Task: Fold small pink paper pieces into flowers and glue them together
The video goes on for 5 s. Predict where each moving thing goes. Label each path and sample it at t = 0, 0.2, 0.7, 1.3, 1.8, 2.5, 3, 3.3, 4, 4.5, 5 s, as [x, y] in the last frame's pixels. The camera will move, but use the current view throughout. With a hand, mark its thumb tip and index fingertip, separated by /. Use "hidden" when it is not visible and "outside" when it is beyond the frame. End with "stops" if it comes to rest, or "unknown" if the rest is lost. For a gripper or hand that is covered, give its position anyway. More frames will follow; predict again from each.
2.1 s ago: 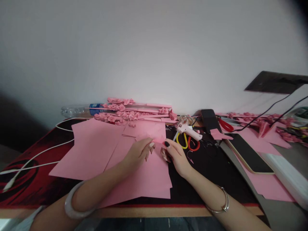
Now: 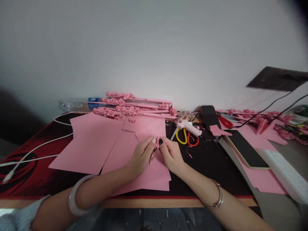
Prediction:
left hand: [155, 139]/[154, 151] [156, 141]/[154, 152] [154, 140]/[152, 151] [155, 142]/[154, 151] [152, 139]/[154, 147] [155, 139]/[161, 140] [153, 137]/[156, 144] [157, 140]/[152, 148] [154, 141]/[155, 143] [157, 143]/[156, 144] [153, 141]/[154, 143]
right hand: [160, 142]/[163, 152] [160, 142]/[163, 151] [159, 144]/[161, 151] [159, 145]/[159, 150] [158, 146]/[156, 149] [158, 144]/[158, 151] [159, 141]/[165, 148] [158, 141]/[164, 145] [157, 144]/[158, 138] [160, 139]/[162, 144] [159, 142]/[158, 143]

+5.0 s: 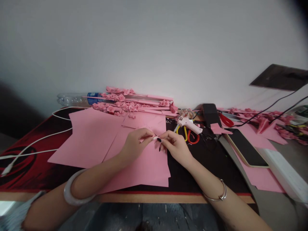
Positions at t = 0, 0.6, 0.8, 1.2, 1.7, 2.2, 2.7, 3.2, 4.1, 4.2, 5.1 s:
left hand: [154, 137]/[155, 139] [154, 135]/[156, 136] [154, 136]/[157, 138] [154, 138]/[158, 138] [154, 138]/[157, 140] [155, 141]/[158, 140] [155, 142]/[155, 139] [154, 144]/[153, 140] [156, 144]/[152, 141] stops

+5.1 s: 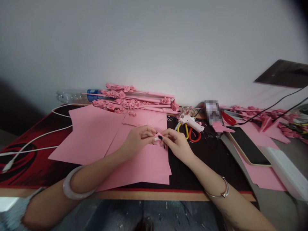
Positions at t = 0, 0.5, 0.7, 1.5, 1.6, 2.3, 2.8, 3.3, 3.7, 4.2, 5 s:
left hand: [158, 139]/[157, 134] [155, 138]/[158, 136] [156, 139]/[157, 137] [157, 144]/[155, 149] [156, 146]/[155, 151] [154, 150]/[154, 153] [158, 147]/[155, 150] [159, 141]/[156, 145] [157, 134]/[157, 140] [157, 134]/[156, 141] [159, 138]/[159, 137]
right hand: [161, 137]/[160, 139] [162, 136]/[161, 140] [163, 136]/[161, 142] [160, 141]/[158, 140] [158, 142]/[158, 143] [159, 145]/[160, 152] [158, 142]/[161, 148] [160, 138]/[166, 147] [162, 137]/[163, 145] [161, 137]/[162, 142] [161, 145]/[158, 138]

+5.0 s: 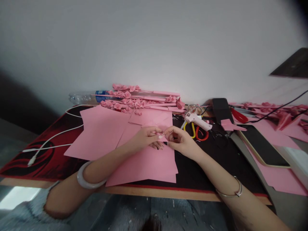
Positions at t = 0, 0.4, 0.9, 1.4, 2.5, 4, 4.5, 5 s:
small folded pink paper piece: [163, 137] [163, 138] [165, 142] [165, 142] [164, 141] [166, 146] [166, 146] [165, 142]
left hand: [165, 137]/[165, 136] [166, 141]/[166, 139] [167, 144]/[167, 138] [166, 144]/[168, 133] [166, 142]/[165, 133] [168, 148]/[167, 135] [167, 147]/[167, 135] [166, 143]/[166, 132]
right hand: [168, 143]/[164, 136] [165, 144]/[164, 143] [165, 139]/[169, 142] [164, 138]/[169, 141] [164, 137]/[168, 141] [166, 138]/[171, 147] [165, 139]/[170, 148] [166, 137]/[171, 146]

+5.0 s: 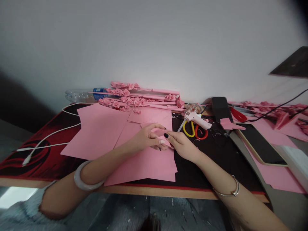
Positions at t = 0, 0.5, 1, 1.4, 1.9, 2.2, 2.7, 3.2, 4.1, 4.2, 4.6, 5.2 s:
small folded pink paper piece: [165, 141] [164, 137] [162, 133] [163, 132] [162, 134] [162, 133] [159, 131] [159, 131] [162, 138] [162, 139] [163, 139] [163, 133]
left hand: [166, 141]/[165, 131] [161, 139]/[163, 127] [164, 136]/[163, 136] [163, 136]/[162, 141] [166, 136]/[165, 140] [164, 134]/[165, 138] [161, 130]/[163, 134] [163, 133]/[164, 132] [164, 143]/[165, 144] [164, 143]/[164, 145] [165, 143]/[163, 145] [162, 132]/[165, 132]
right hand: [165, 135]/[170, 145] [166, 134]/[170, 140] [167, 133]/[170, 140] [170, 133]/[163, 123] [169, 134]/[162, 133] [170, 134]/[163, 131] [169, 137]/[161, 134] [168, 138]/[162, 134] [165, 139]/[168, 145] [165, 138]/[169, 146] [164, 138]/[168, 146] [169, 134]/[169, 137]

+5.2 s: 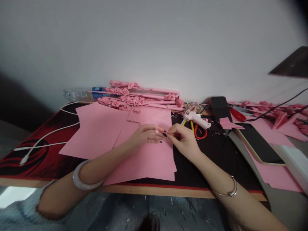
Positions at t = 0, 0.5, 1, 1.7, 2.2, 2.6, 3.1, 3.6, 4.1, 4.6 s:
small folded pink paper piece: [163, 133] [160, 134] [162, 136] [162, 139] [162, 139] [162, 140] [162, 141] [163, 137] [162, 134] [161, 132]
left hand: [162, 132]/[164, 132] [162, 135]/[163, 130] [164, 140]/[164, 133] [164, 141]/[165, 132] [165, 141]/[165, 132] [166, 142]/[163, 132] [164, 143]/[163, 134] [164, 141]/[162, 133] [162, 137]/[161, 128] [162, 132]/[162, 138]
right hand: [168, 134]/[169, 137] [164, 139]/[162, 139] [165, 138]/[166, 140] [165, 136]/[168, 138] [164, 136]/[168, 137] [166, 138]/[167, 141] [167, 138]/[168, 143] [164, 139]/[170, 144] [165, 134]/[168, 144] [164, 134]/[160, 142]

